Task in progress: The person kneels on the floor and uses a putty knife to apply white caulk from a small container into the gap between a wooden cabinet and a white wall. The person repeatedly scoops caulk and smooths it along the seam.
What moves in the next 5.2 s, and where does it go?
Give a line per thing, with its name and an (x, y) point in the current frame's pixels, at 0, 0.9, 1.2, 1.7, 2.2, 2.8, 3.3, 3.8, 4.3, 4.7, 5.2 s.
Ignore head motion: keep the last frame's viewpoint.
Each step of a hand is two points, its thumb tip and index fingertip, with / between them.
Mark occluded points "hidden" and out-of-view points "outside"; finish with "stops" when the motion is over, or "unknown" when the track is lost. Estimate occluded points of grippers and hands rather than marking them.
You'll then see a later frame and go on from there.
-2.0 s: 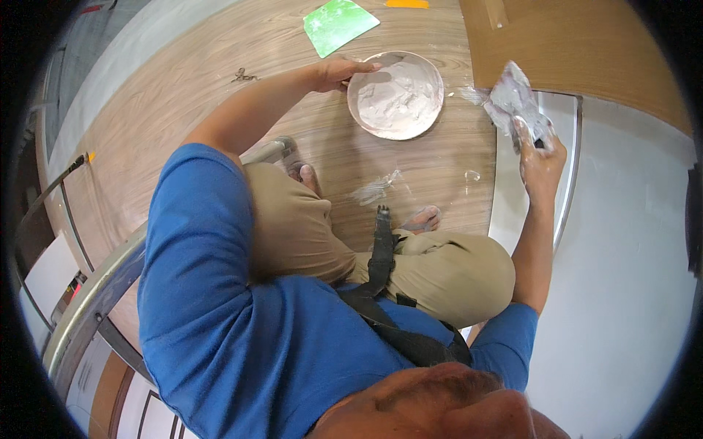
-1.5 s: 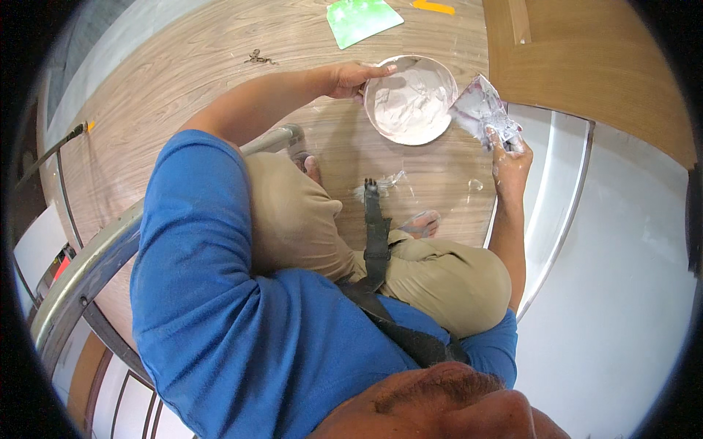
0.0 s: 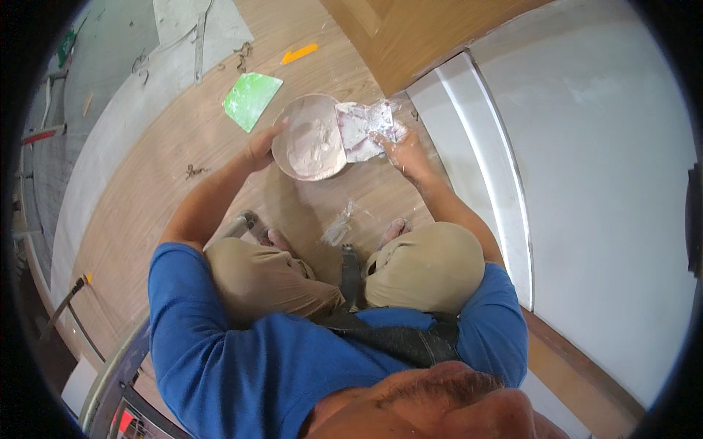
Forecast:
putty-covered wide scraper: (366, 131) (455, 94) (472, 100) (505, 102) (490, 96) (490, 72) (488, 68) (500, 62) (537, 67) (523, 58) hidden
left hand: (283, 119)/(297, 126) (271, 124)/(286, 133) (272, 125)/(288, 133) (272, 122)/(279, 137) (277, 127)/(270, 149) (280, 127)/(273, 145) (283, 128)/(271, 143) (283, 129)/(273, 144) (284, 129)/(269, 144) (284, 127)/(271, 141) (279, 119)/(286, 134)
right hand: (372, 135)/(374, 129) (452, 108)/(457, 101) (473, 111)/(476, 106) (502, 115)/(508, 113) (492, 109)/(499, 105) (494, 85)/(502, 85) (494, 80)/(501, 80) (506, 79)/(510, 73) (538, 79)/(545, 81) (526, 68)/(532, 74) unknown

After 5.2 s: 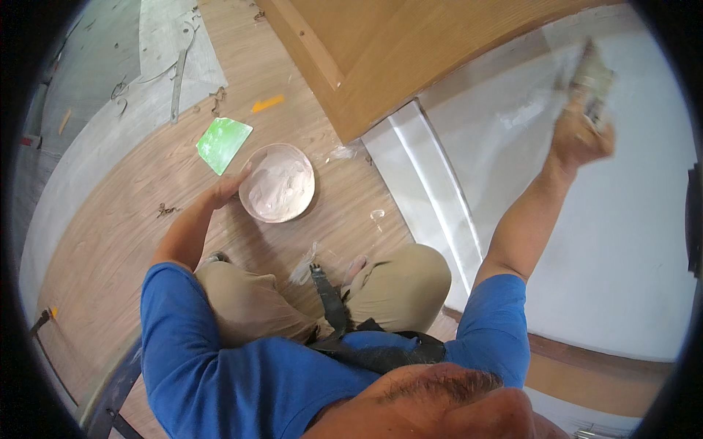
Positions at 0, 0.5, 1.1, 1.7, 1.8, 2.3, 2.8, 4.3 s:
putty-covered wide scraper: (590, 82) (430, 120) (493, 127) (501, 134) (500, 129) (498, 129) (506, 130) (325, 198)
left hand: (249, 166)/(252, 182) (257, 168)/(266, 174) (253, 162)/(261, 165) (263, 157)/(274, 164) (267, 156)/(278, 166) (266, 159)/(274, 170) (266, 158)/(274, 168) (272, 151)/(276, 166)
right hand: (576, 86)/(577, 98) (438, 128)/(445, 125) (496, 138)/(506, 139) (493, 141)/(505, 142) (501, 140)/(514, 141) (507, 143)/(518, 139) (504, 138)/(521, 144) (327, 195)/(328, 187)

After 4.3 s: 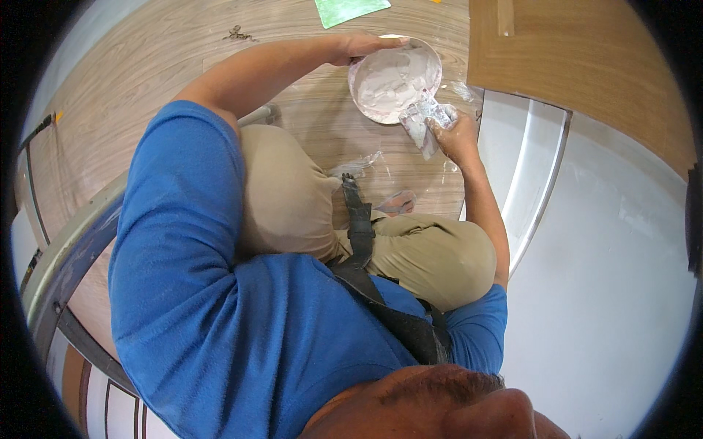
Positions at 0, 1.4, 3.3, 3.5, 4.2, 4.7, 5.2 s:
putty-covered wide scraper: (426, 122) (543, 135) (540, 128) (557, 133) (563, 141) (559, 135) (548, 134)
left hand: (408, 43)/(396, 57) (398, 42)/(391, 55) stops
right hand: (431, 122)/(436, 114) (534, 153)/(542, 149) (538, 141)/(539, 142) (550, 143)/(550, 144) (555, 154)/(558, 156) (558, 143)/(557, 144) (545, 143)/(549, 144)

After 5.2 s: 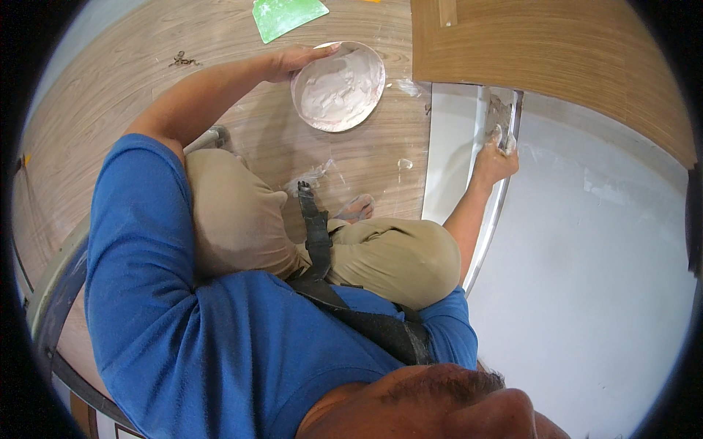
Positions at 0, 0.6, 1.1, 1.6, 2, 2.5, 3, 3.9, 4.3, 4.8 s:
putty-covered wide scraper: (500, 121) (493, 111) (507, 130) (491, 116) (493, 113) (488, 111) (497, 138) (504, 109) (503, 113) (508, 110)
right hand: (498, 130)/(502, 130) (490, 119)/(494, 124) (506, 139)/(508, 144) (483, 123)/(494, 125) (484, 116)/(493, 117) (481, 116)/(491, 116) (486, 144)/(494, 136) (492, 124)/(501, 112) (494, 131)/(499, 117) (497, 126)/(502, 117)

